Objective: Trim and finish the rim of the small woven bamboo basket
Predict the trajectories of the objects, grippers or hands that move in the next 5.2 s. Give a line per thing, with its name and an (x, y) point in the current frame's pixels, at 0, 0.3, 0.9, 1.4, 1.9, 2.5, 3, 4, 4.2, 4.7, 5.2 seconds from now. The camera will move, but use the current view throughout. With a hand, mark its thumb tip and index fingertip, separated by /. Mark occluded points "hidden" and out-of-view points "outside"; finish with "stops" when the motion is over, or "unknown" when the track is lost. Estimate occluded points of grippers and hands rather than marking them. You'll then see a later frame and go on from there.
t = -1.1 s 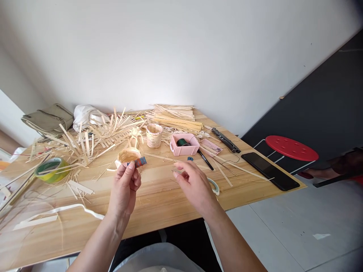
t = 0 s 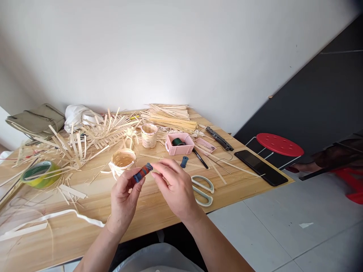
blue spool of reddish-brown thread: (142, 172) (143, 174) (135, 168) (146, 171) (145, 174) (144, 175) (139, 170) (142, 177) (142, 179) (138, 181) (141, 182)
left hand: (145, 181)/(140, 170) (143, 179)/(138, 170) (133, 170)/(133, 167) (140, 176)/(139, 164) (138, 175)/(139, 168) (142, 182)/(141, 172) (137, 175)/(133, 170) (136, 177)/(137, 165) (136, 176)/(138, 165) (134, 176)/(137, 168) (135, 179)/(137, 170)
right hand: (157, 170)/(150, 167) (162, 167)/(156, 169) (167, 174)/(160, 166) (156, 174)/(151, 169) (155, 177)/(150, 174) (150, 169)/(151, 169) (154, 174)/(159, 177) (159, 163)/(159, 170) (156, 170)/(147, 169) (155, 171)/(155, 176) (147, 179)/(148, 176)

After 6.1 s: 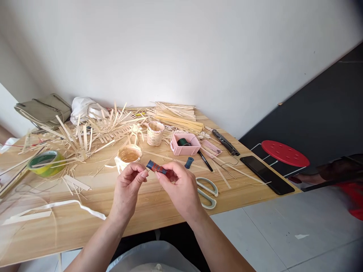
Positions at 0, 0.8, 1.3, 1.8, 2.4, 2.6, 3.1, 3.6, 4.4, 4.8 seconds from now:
blue spool of reddish-brown thread: (157, 168) (151, 168) (151, 173) (149, 169) (154, 179) (152, 180) (139, 170) (146, 169) (140, 171) (143, 175)
left hand: (147, 169)/(143, 175) (144, 170)/(142, 165) (147, 172)/(144, 173) (147, 175)/(142, 169) (145, 180)/(146, 173) (143, 178)/(144, 171) (141, 170)/(140, 171) (145, 173)/(148, 168) (142, 167)/(143, 167) (142, 169)/(145, 171)
right hand: (158, 172)/(160, 173) (160, 173)/(157, 167) (157, 169)/(155, 179) (161, 171)/(156, 169) (158, 165)/(160, 169) (159, 166)/(162, 170) (156, 171)/(150, 169) (166, 172)/(154, 180) (154, 177)/(155, 186) (158, 174)/(160, 184)

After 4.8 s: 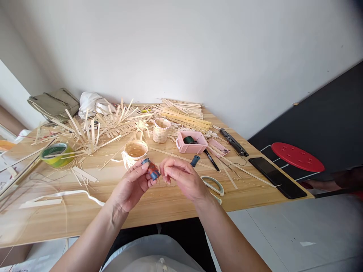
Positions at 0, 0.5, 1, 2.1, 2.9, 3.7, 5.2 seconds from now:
blue spool of reddish-brown thread: (150, 169) (149, 162) (145, 162) (143, 163) (146, 169) (145, 177) (148, 171)
left hand: (150, 164)/(152, 165) (146, 163)/(145, 158) (144, 163)/(142, 159) (140, 162)/(141, 162) (143, 170)/(145, 159) (142, 172)/(146, 163) (153, 174)/(154, 167)
right hand: (166, 169)/(167, 179) (166, 172)/(163, 180) (158, 171)/(159, 174) (156, 170)/(156, 170) (162, 165)/(158, 169) (161, 163)/(161, 167) (167, 159)/(169, 153)

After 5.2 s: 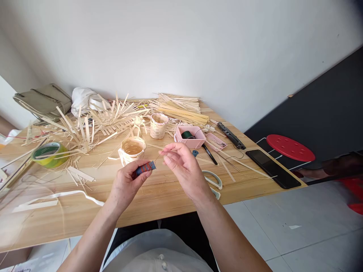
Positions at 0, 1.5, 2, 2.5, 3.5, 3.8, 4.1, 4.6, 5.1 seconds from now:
blue spool of reddish-brown thread: (145, 168) (154, 170) (158, 172) (162, 169) (157, 163) (156, 164) (154, 165) (156, 162) (149, 161)
left hand: (151, 171)/(151, 164) (150, 170)/(153, 166) (150, 170)/(154, 176) (147, 166)/(149, 171) (153, 172)/(151, 164) (148, 170)/(148, 170) (147, 169)/(145, 174) (139, 168)/(138, 168) (148, 166)/(146, 160)
right hand: (165, 156)/(167, 149) (157, 161)/(157, 161) (152, 168)/(158, 166) (164, 157)/(165, 160) (163, 162)/(161, 154) (162, 165)/(159, 157) (161, 168)/(157, 161) (163, 166)/(162, 159) (161, 166)/(161, 157)

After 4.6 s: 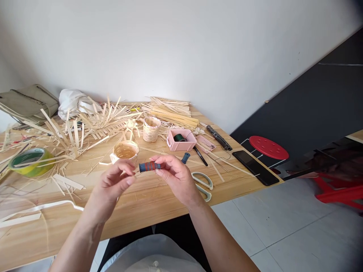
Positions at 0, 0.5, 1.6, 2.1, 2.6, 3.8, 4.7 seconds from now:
blue spool of reddish-brown thread: (150, 166) (143, 165) (140, 164) (142, 164) (138, 163) (138, 164) (135, 164)
left hand: (133, 174)/(131, 174) (142, 171)/(140, 164) (137, 165)/(133, 171) (143, 169)/(134, 167) (134, 166)/(131, 172) (135, 164)/(137, 165) (132, 164)/(127, 167)
right hand: (156, 170)/(155, 163) (155, 170)/(155, 161) (159, 166)/(157, 170) (153, 167)/(151, 172) (155, 164)/(154, 169) (149, 166)/(156, 175) (165, 155)/(168, 168)

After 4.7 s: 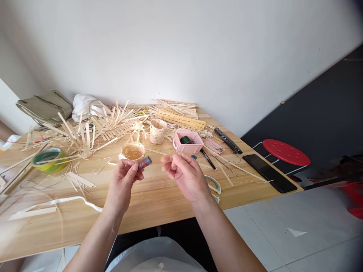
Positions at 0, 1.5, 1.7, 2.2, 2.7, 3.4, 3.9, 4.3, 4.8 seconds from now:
blue spool of reddish-brown thread: (142, 164) (149, 167) (147, 165) (148, 165) (151, 166) (150, 167) (149, 167) (152, 168) (146, 163)
left hand: (140, 164)/(135, 167) (150, 172)/(150, 161) (148, 169)/(150, 163) (147, 167)/(149, 165) (149, 168)/(151, 164) (149, 169)/(151, 165) (147, 168)/(151, 166) (151, 170)/(153, 166) (147, 168)/(145, 160)
right hand: (171, 156)/(174, 168) (162, 166)/(156, 173) (162, 168)/(156, 172) (162, 164)/(160, 169) (160, 165)/(155, 169) (163, 166)/(158, 169) (169, 163)/(163, 164) (163, 163)/(159, 170) (167, 168)/(164, 169)

